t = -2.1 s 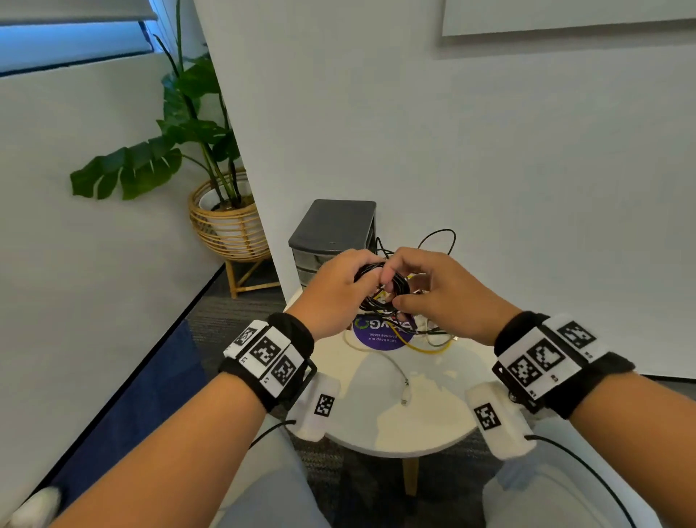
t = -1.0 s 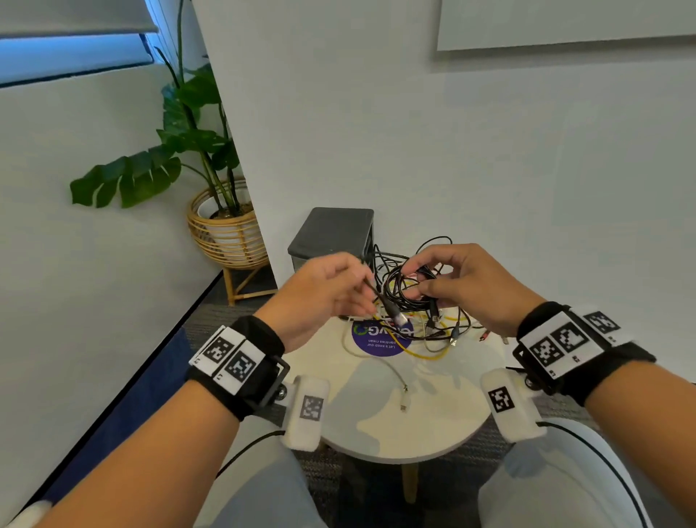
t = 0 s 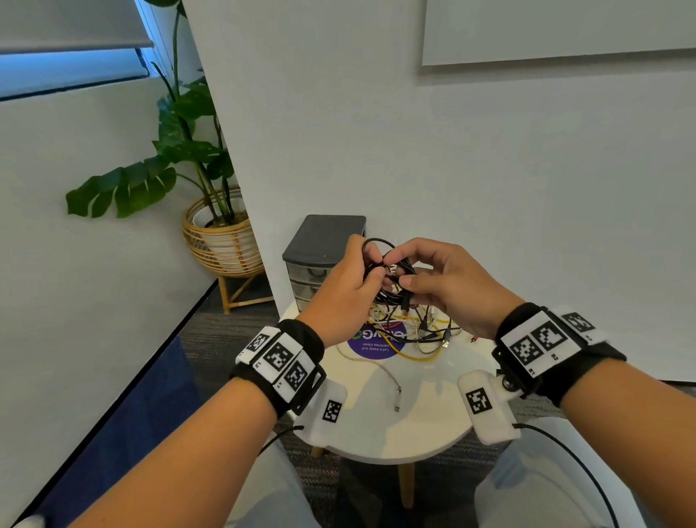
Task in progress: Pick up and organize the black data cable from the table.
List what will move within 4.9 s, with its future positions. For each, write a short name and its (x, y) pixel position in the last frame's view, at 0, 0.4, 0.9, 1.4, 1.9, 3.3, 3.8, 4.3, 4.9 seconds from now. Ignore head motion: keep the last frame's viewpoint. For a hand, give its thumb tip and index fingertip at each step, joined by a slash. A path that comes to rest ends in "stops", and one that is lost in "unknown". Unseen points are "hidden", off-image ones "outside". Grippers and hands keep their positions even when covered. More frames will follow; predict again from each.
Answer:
black data cable: (389, 274) (368, 269) (353, 268) (334, 301) (341, 308) (327, 356) (322, 361) (320, 359) (321, 365)
left hand: (380, 264)/(378, 261) (362, 268)/(358, 236) (342, 249)/(367, 239) (339, 281)/(353, 273) (351, 291)/(362, 275) (322, 354)/(325, 352) (321, 348)/(323, 345) (315, 349)/(320, 345) (379, 289)/(378, 283)
right hand: (402, 280)/(386, 263) (393, 294)/(388, 272) (368, 260)/(386, 260) (374, 310)/(359, 295) (357, 302)/(359, 287) (356, 370)/(350, 360) (325, 347)/(337, 344) (346, 349)/(338, 341) (416, 280)/(419, 280)

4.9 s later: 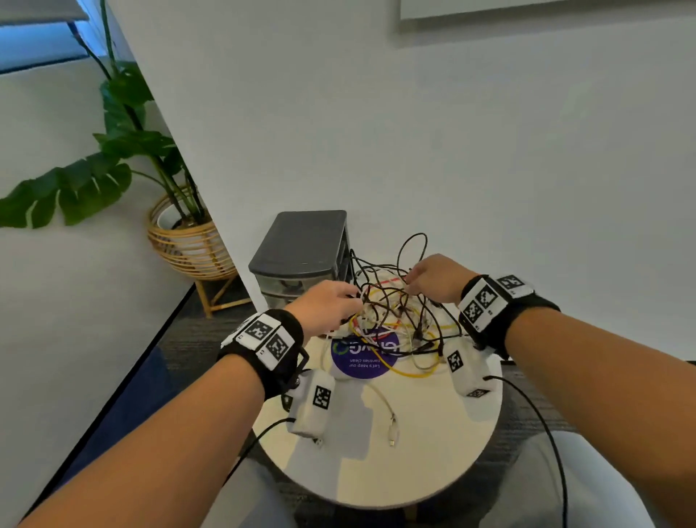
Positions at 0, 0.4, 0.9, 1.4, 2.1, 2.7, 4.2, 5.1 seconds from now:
black data cable: (290, 422) (289, 446) stops
black data cable: (398, 272) (385, 203) (362, 153) (345, 180) (407, 160) (318, 289) (237, 343) (273, 301)
left hand: (363, 301)/(363, 291) (342, 185)/(362, 177) (253, 43)/(285, 5) (303, 99)/(315, 78) (251, 184)/(285, 205) (317, 178)/(348, 215) (296, 215)/(313, 191) (321, 203)/(352, 256)
right hand: (407, 285)/(409, 283) (412, 251)/(416, 237) (410, 232)/(396, 223) (326, 101)/(327, 141) (519, 137)/(499, 164) (323, 226)/(317, 212) (318, 292)/(349, 326) (331, 191)/(363, 220)

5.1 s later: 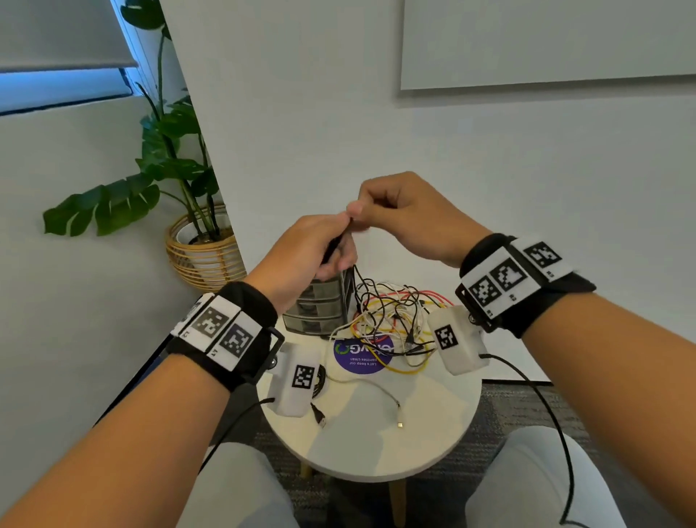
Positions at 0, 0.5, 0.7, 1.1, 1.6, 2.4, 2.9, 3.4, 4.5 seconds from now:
black data cable: (339, 240) (340, 237) (356, 250) (357, 257) (362, 248) (353, 252) (333, 259) (336, 252) (330, 259)
left hand: (343, 214)/(362, 253) (338, 190)/(355, 195) (358, 221)/(378, 254) (344, 224)/(364, 233) (347, 223)/(355, 231) (335, 229)/(348, 229) (317, 228)/(329, 227) (321, 231)/(331, 226) (313, 237)/(323, 232)
right hand: (350, 206)/(371, 228) (358, 280)/(377, 309) (372, 242)/(384, 255) (355, 220)/(383, 254) (378, 224)/(371, 243) (361, 280)/(355, 255) (358, 269)/(361, 230) (330, 289)/(341, 287) (360, 276)/(349, 279)

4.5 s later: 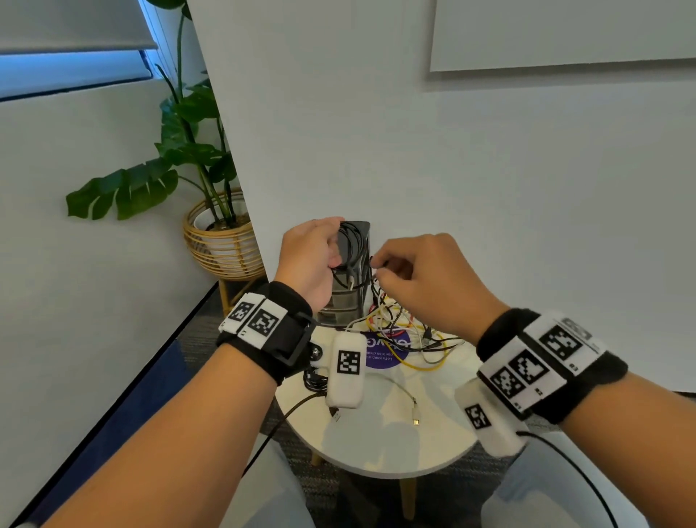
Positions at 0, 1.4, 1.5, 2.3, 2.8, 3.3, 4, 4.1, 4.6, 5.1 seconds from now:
black data cable: (351, 250) (347, 253) (346, 255) (361, 249) (358, 244) (368, 259) (363, 257) (366, 262) (360, 283) (363, 344)
left hand: (333, 227)/(344, 222) (342, 236)/(358, 234) (341, 236)/(354, 234) (348, 223)/(364, 222) (343, 216)/(360, 218) (357, 231)/(372, 232) (356, 226)/(368, 228) (359, 230)/(370, 232) (356, 264)/(369, 251) (358, 345)/(362, 345)
right hand: (383, 270)/(371, 273) (347, 254)/(338, 254) (348, 256)/(336, 254) (367, 269)/(357, 255) (381, 244)/(387, 237) (372, 280)/(366, 268) (374, 288)/(373, 303) (377, 299)/(380, 317) (371, 285)/(371, 287) (377, 353)/(379, 347)

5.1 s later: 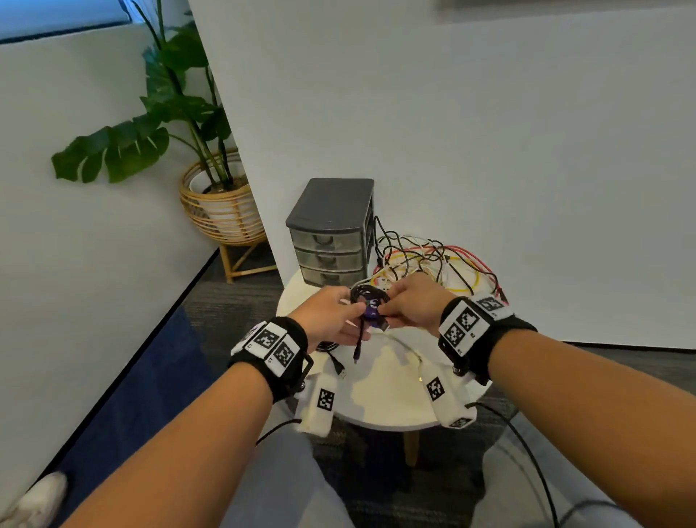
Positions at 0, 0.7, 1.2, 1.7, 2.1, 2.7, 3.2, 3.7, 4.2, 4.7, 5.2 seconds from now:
black data cable: (369, 304) (358, 342) stops
black data cable: hidden hidden (400, 260) (391, 184) (420, 54) (438, 11) (400, 126) (341, 163) (359, 78) (361, 115) (336, 111)
left hand: (363, 305)/(368, 306) (351, 336)/(342, 336) (381, 272)/(381, 269) (378, 254)/(376, 264) (395, 160)/(385, 159) (382, 100)/(368, 74) (324, 66)/(364, 66) (336, 86)/(346, 79) (320, 24)/(371, 19) (353, 88)/(393, 128) (331, 55)/(335, 32)
right hand: (383, 313)/(385, 307) (370, 348)/(377, 339) (421, 256)/(414, 246) (419, 160)/(417, 168) (449, 5)/(441, 20) outside (441, 153)/(441, 169) (363, 174)/(371, 192) (377, 145)/(406, 177) (379, 76)/(410, 92) (360, 155)/(382, 181)

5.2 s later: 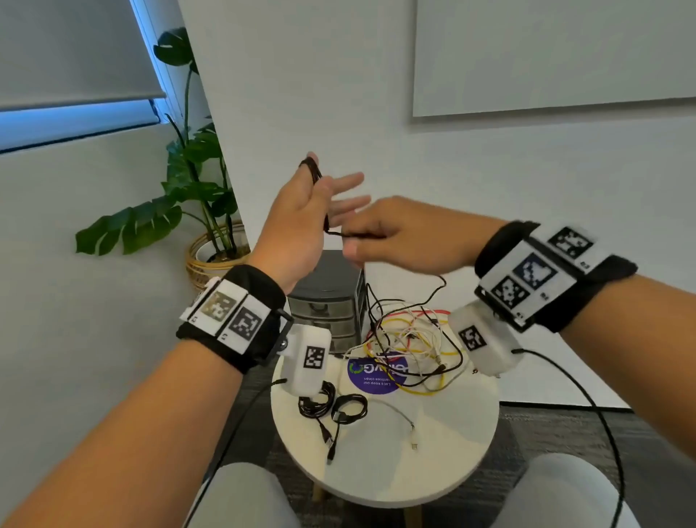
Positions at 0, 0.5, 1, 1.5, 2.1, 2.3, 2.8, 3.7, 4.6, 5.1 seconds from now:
black data cable: (326, 212) (342, 208) (352, 217) (332, 252) (347, 262) (337, 247) (358, 308) (369, 301) (370, 295) (378, 305)
left hand: (322, 174)/(326, 156) (322, 165)/(367, 169) (347, 191)/(371, 213) (332, 203)/(354, 206) (349, 240)/(379, 255) (324, 211)/(357, 212) (350, 260)/(382, 293) (356, 272)/(368, 272) (360, 259)/(369, 264) (367, 269)/(377, 266)
right hand: (346, 246)/(364, 266) (372, 190)/(383, 226) (363, 203)/(391, 229) (356, 283)/(378, 311) (393, 215)/(413, 234) (377, 280)/(393, 298) (355, 275)/(355, 266) (388, 278)/(379, 277) (393, 325)/(382, 299) (384, 302)/(376, 293)

